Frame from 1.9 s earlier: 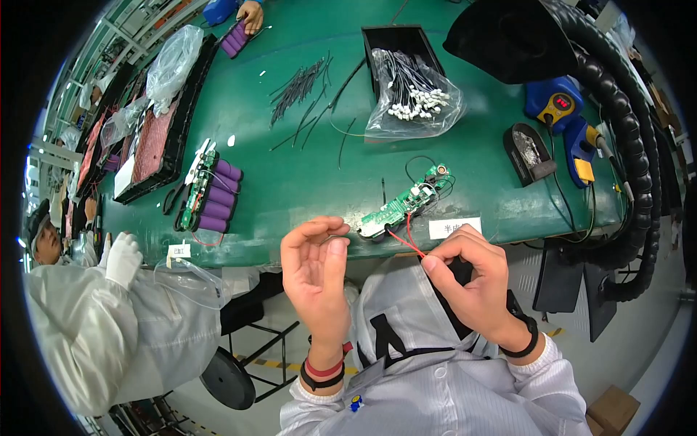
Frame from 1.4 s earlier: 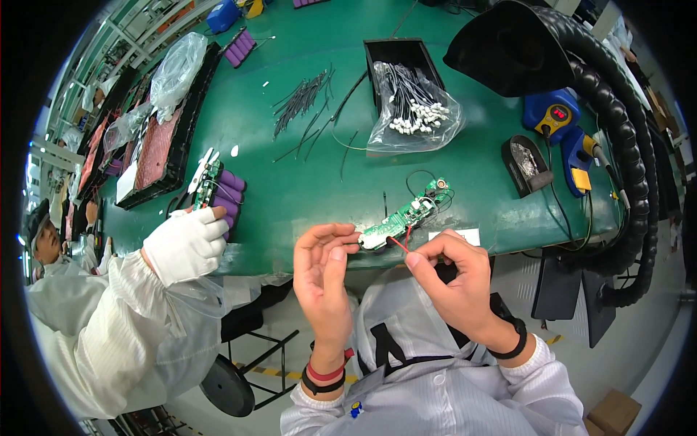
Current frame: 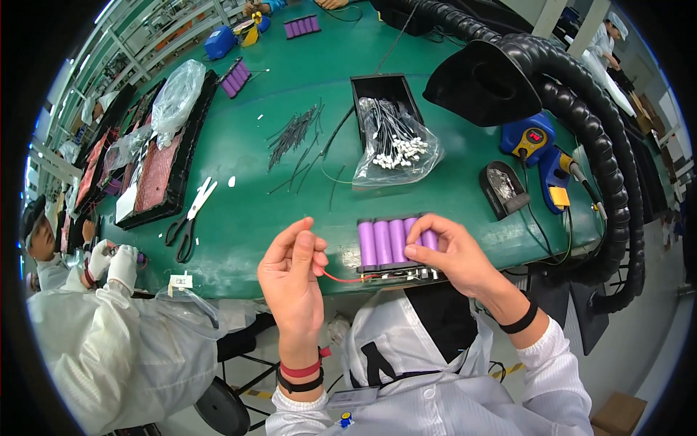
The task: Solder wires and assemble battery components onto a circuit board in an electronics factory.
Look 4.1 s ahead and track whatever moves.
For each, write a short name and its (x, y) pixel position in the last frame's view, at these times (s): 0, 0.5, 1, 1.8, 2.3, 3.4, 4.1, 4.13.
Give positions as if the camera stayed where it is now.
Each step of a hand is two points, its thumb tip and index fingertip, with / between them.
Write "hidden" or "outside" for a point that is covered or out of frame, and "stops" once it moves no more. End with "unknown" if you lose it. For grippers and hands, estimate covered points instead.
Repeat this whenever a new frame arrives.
purple battery pack with green circuit board and wires: (399, 246) (437, 236) (439, 236) (437, 237) (437, 237) (442, 233) stops
soldering iron with grey and black handle: (578, 174) (578, 174) (578, 174) (587, 186) (581, 239) (478, 282) (539, 276) (545, 276)
left hand: (302, 232)/(307, 220) (383, 245)/(384, 240) (392, 242)/(391, 237) (388, 244)/(388, 239) (387, 245)/(388, 238) (393, 251)/(391, 242) stops
right hand: (409, 249)/(410, 244) (442, 246)/(446, 212) (446, 251)/(448, 213) (585, 181)/(584, 170) (582, 245)/(583, 224) (459, 284)/(470, 260) (515, 288)/(542, 260) (519, 288)/(547, 260)

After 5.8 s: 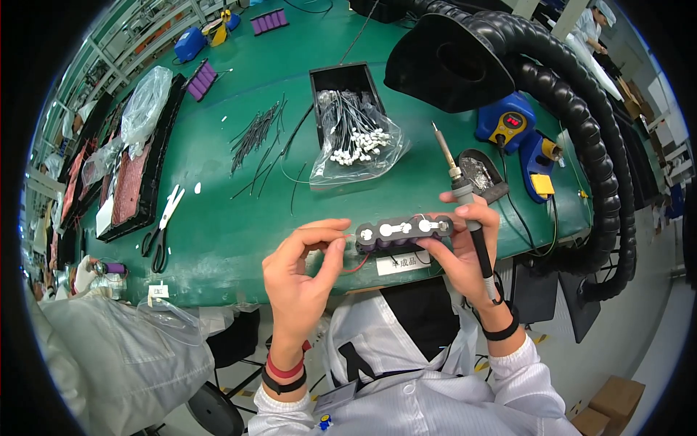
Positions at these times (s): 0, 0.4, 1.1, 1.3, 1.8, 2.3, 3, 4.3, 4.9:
purple battery pack with green circuit board and wires: (404, 233) (403, 231) (400, 233) (402, 235) (403, 238) (403, 240) (404, 240) (389, 233) (400, 250)
soldering iron with grey and black handle: (467, 203) (469, 198) (470, 197) (469, 199) (470, 201) (468, 203) (470, 202) (467, 198) (493, 190)
left hand: (340, 243)/(339, 237) (315, 241)/(314, 233) (323, 244)/(321, 235) (329, 246)/(328, 236) (333, 249)/(331, 240) (346, 254)/(343, 247) (347, 256)/(344, 249) (312, 258)/(292, 255) (331, 257)/(303, 238)
right hand: (421, 245)/(453, 209) (424, 241)/(463, 208) (425, 240)/(467, 203) (427, 242)/(467, 205) (427, 246)/(464, 209) (427, 247)/(465, 214) (426, 249)/(464, 210) (417, 239)/(463, 206) (439, 238)/(490, 186)

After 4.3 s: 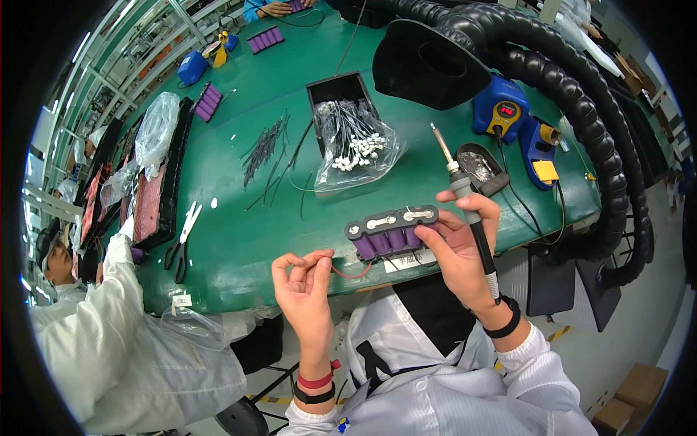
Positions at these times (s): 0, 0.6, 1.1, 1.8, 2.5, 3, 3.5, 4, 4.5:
purple battery pack with green circuit board and wires: (392, 232) (399, 246) (412, 252) (424, 279) (427, 271) (432, 260) (428, 256) (424, 258) (416, 261)
soldering iron with grey and black handle: (464, 192) (484, 181) (506, 184) (528, 214) (527, 214) (526, 206) (520, 203) (512, 193) (509, 196)
left hand: (323, 260)/(304, 259) (336, 257)/(311, 241) (345, 267)/(310, 249) (359, 292)/(321, 269) (360, 279)/(333, 262) (316, 271)/(341, 268) (374, 268)/(340, 289) (371, 269)/(324, 288) (352, 259)/(325, 283)
right hand: (420, 236)/(459, 200) (436, 232)/(481, 178) (455, 222)/(489, 163) (470, 253)/(513, 192) (473, 252)/(513, 192) (474, 242)/(514, 187) (471, 240)/(509, 185) (462, 229)/(499, 175) (464, 233)/(498, 183)

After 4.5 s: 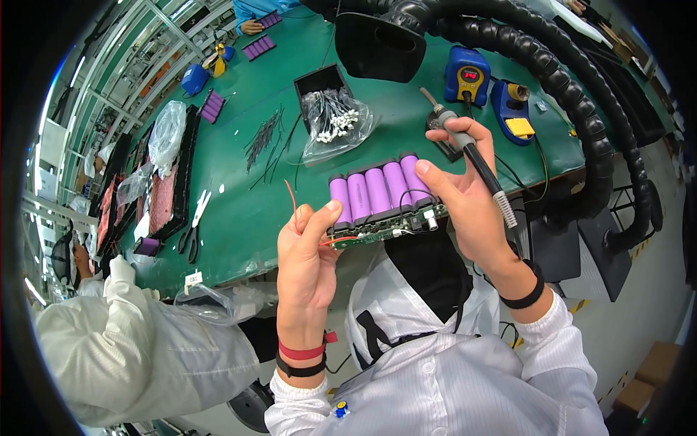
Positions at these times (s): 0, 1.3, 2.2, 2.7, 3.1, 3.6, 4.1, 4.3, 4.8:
soldering iron with grey and black handle: (458, 132) (447, 164) (442, 157) (440, 153) (435, 152) (435, 152) (433, 157) stops
left hand: (329, 203)/(307, 227) (341, 208)/(345, 212) (345, 207)/(354, 214) (342, 201)/(334, 214) (337, 196)/(330, 208) (337, 193)/(324, 211) (327, 195)/(329, 207) (321, 197)/(328, 205) (317, 200)/(334, 205)
right hand: (421, 168)/(448, 124) (409, 221)/(439, 176) (405, 212)/(432, 168) (405, 209)/(430, 159) (401, 208)/(427, 158) (402, 207)/(428, 157) (400, 205)/(422, 163) stops

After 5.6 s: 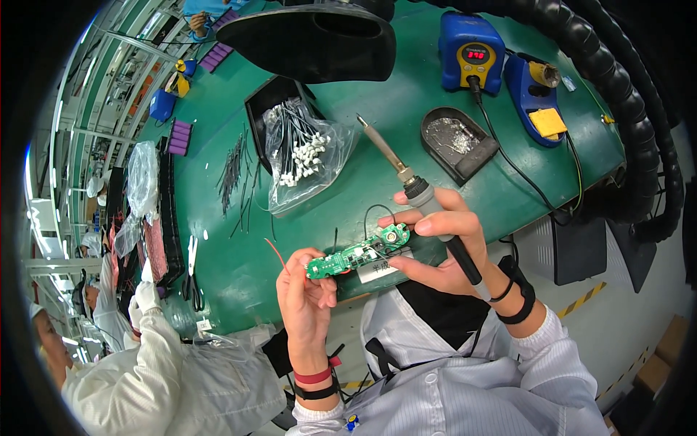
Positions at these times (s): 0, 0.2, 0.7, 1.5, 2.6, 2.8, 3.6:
right hand: (395, 260)/(416, 222) (396, 261)/(417, 223) (396, 260)/(419, 223) (402, 257)/(419, 222) (406, 256)/(420, 219) (408, 254)/(421, 218) (410, 251)/(422, 217)

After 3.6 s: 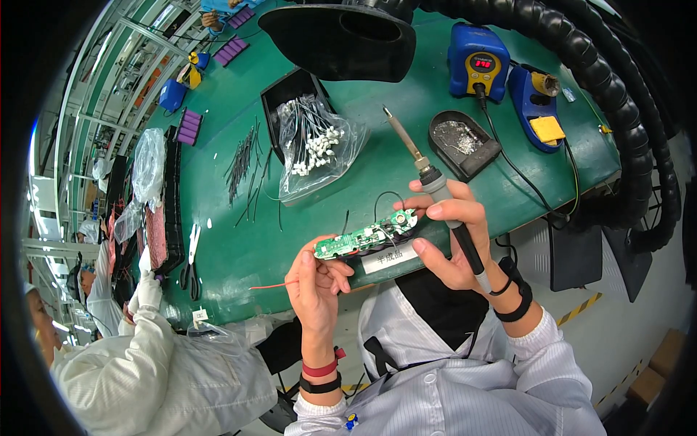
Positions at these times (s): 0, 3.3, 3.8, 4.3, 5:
purple battery pack with green circuit board and wires: (366, 237) (367, 237) (368, 236) (367, 236) (378, 248)
soldering iron with grey and black handle: (440, 192) (438, 192) (438, 191) (438, 191) (461, 200)

